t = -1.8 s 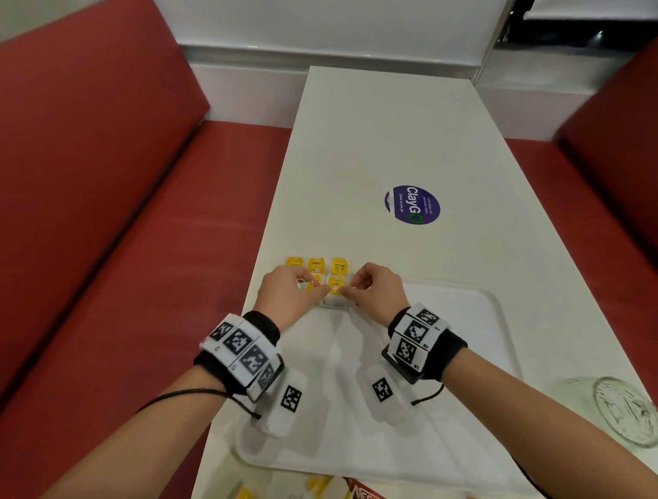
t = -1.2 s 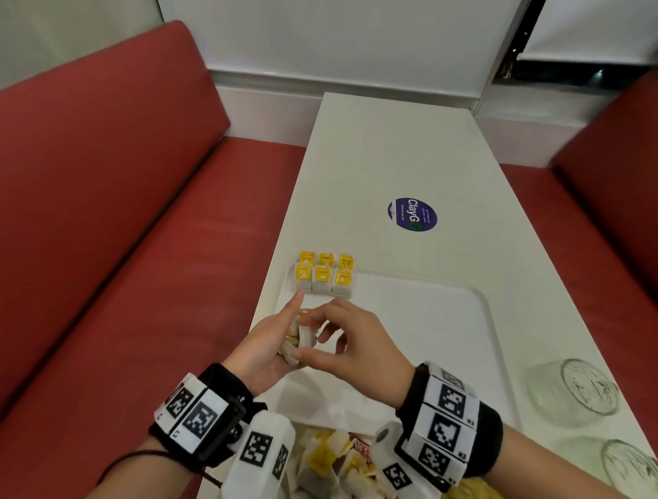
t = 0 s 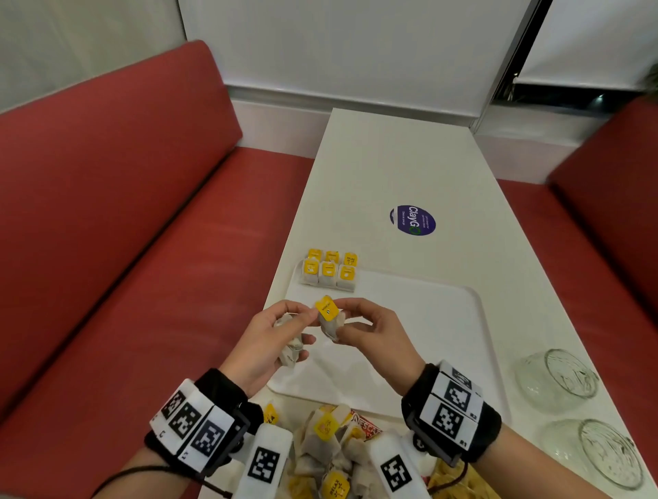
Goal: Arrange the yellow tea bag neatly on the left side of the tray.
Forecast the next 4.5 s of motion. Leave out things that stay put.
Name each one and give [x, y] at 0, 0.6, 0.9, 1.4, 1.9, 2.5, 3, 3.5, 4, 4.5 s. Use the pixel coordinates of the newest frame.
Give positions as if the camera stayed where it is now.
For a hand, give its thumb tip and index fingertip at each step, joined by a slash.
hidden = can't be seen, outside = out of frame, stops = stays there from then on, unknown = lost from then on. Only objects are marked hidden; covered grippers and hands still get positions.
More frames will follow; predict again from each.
tea bag with yellow tag: [329, 314] [320, 317] [320, 308] [324, 306] [325, 303] [326, 300] [329, 299] [324, 303] [316, 298] [308, 289]
small bunch of tea bags: [290, 343] [283, 334] [282, 317] [286, 305] [285, 303] [279, 302] [285, 306] [284, 303] hidden hidden
left hand: [317, 311]/[316, 315] [319, 325]/[319, 314] [317, 311]/[313, 306] [326, 301]/[316, 303] [321, 303]/[317, 300] [314, 300]/[308, 300] [319, 298]/[317, 285] [319, 300]/[317, 299] [309, 300]/[307, 301] [304, 288]/[299, 290]
right hand: [336, 332]/[326, 306] [341, 311]/[332, 296] [329, 318]/[326, 304] [329, 310]/[323, 305] [331, 304]/[326, 294] [336, 304]/[330, 299] [337, 306]/[326, 295] [329, 299]/[321, 297] [320, 302]/[327, 298] [313, 290]/[323, 286]

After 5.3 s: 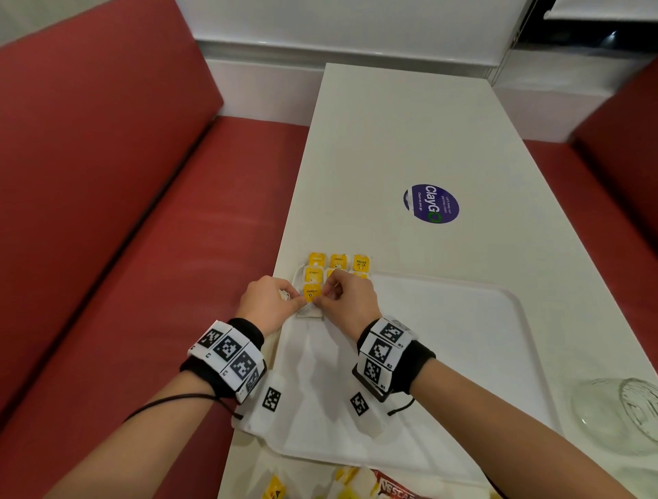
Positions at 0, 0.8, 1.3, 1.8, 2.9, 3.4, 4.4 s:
tea bag with yellow tag: hidden hidden [320, 357] [354, 340] [335, 304] [334, 300] [334, 296]
left hand: [307, 296]/[299, 302] [311, 281]/[305, 293] [327, 308]/[356, 341] [325, 350]/[334, 350] [330, 300]/[324, 303] [327, 297]/[319, 298] [314, 329]/[316, 299]
right hand: [315, 297]/[322, 295] [312, 316]/[307, 288] [329, 347]/[329, 347] [361, 330]/[368, 341] [346, 315]/[341, 308] [340, 322]/[331, 297] [331, 343]/[327, 301]

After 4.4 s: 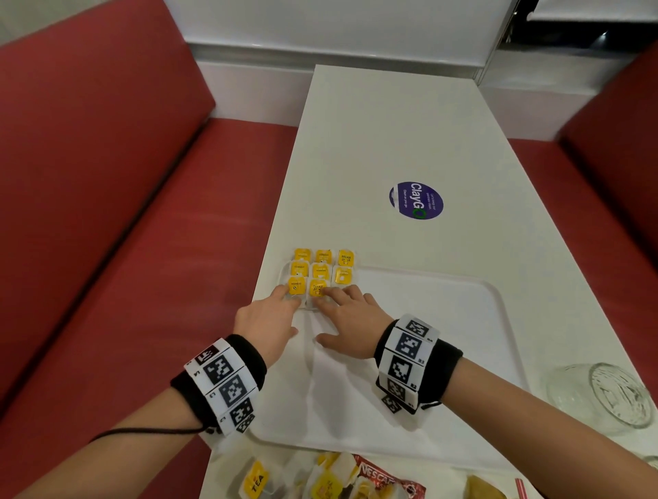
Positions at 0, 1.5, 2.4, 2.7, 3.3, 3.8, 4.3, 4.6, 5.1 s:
tea bag with yellow tag: hidden [342, 320] [341, 296] [340, 297] [340, 290] stops
left hand: [298, 322]/[301, 294] [337, 315]/[340, 319] [335, 297]/[329, 300] [334, 299]/[333, 302] [331, 306]/[333, 303] [334, 328]/[337, 313] [321, 320]/[319, 303] [307, 268]/[318, 284] [274, 266]/[321, 304]
right hand: [315, 335]/[312, 294] [345, 314]/[346, 302] [353, 304]/[355, 301] [351, 306]/[346, 298] [346, 307]/[343, 290] [356, 327]/[334, 309] [349, 324]/[336, 300] [330, 317]/[325, 298] [289, 343]/[291, 344]

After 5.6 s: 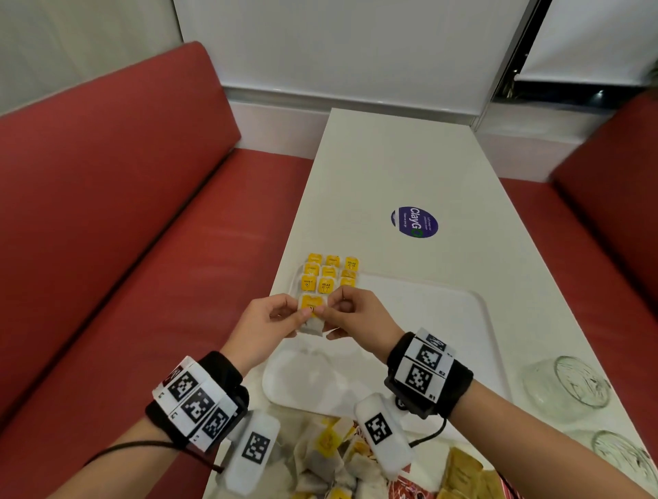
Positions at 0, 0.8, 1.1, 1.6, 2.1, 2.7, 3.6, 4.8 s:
tea bag with yellow tag: [311, 311] [305, 305] [304, 305] [303, 301] [307, 296] stops
handful of tea bags: hidden hidden hidden hidden hidden [321, 485] [339, 461] [329, 473]
left hand: [306, 310]/[304, 317] [304, 303]/[297, 301] [304, 301]/[296, 299] [300, 300]/[292, 296] [309, 288]/[292, 291] outside/[317, 437] [322, 467]/[329, 436] [335, 490]/[335, 487]
right hand: [316, 307]/[327, 308] [318, 316]/[308, 304] [314, 319]/[307, 302] [307, 333]/[302, 313] [307, 324]/[302, 305] outside/[326, 458] outside/[347, 452] outside/[326, 431]

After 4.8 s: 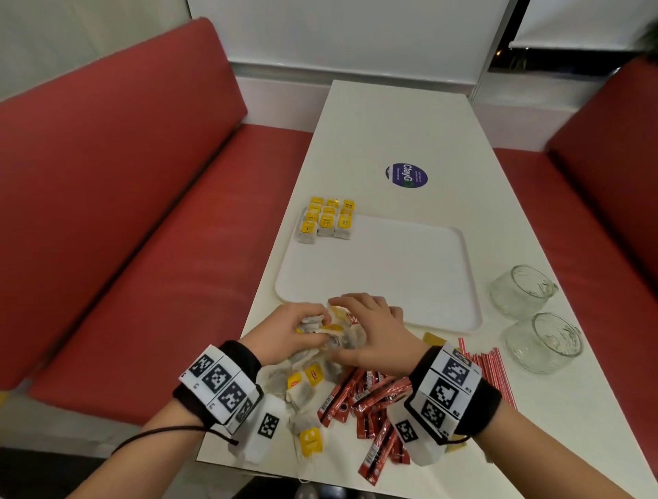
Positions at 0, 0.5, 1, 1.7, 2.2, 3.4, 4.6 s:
tea bag with yellow tag: hidden hidden [319, 240] [321, 215] [333, 225] [324, 219] [324, 219]
handful of tea bags: [327, 324] [327, 282] [306, 260] [299, 238] [295, 234] [313, 248] [303, 215]
left hand: [331, 336]/[331, 331] [327, 261]/[335, 278] [323, 240]/[327, 230] [316, 225]/[314, 226] [308, 233]/[303, 235] [312, 245]/[325, 233] [324, 212]/[322, 211]
right hand: [328, 351]/[325, 301] [319, 287]/[317, 279] [318, 245]/[313, 239] [324, 217]/[328, 217] [335, 230]/[338, 223] [329, 248]/[327, 239] [325, 230]/[319, 212]

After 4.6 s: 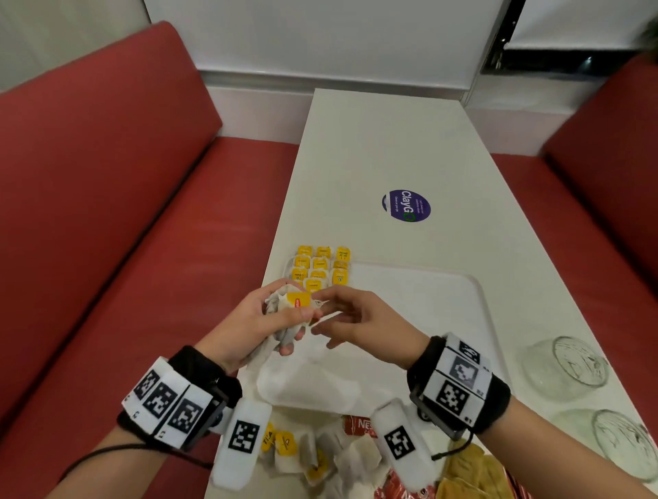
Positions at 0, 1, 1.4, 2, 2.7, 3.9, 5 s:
tea bag with yellow tag: hidden [325, 309] [344, 304] [340, 327] [348, 331] [341, 314] [340, 295]
handful of tea bags: [288, 314] [299, 350] [277, 328] [290, 339] [308, 341] [316, 300] [299, 286]
left hand: [317, 311]/[314, 304] [322, 326]/[339, 315] [298, 305]/[302, 304] [332, 317]/[326, 329] [340, 302]/[343, 318] [339, 304]/[325, 294] [317, 289]/[314, 291]
right hand: [318, 324]/[309, 300] [343, 302]/[341, 316] [354, 292]/[357, 303] [364, 308]/[354, 305] [351, 318]/[358, 316] [341, 313]/[350, 315] [342, 294]/[352, 293]

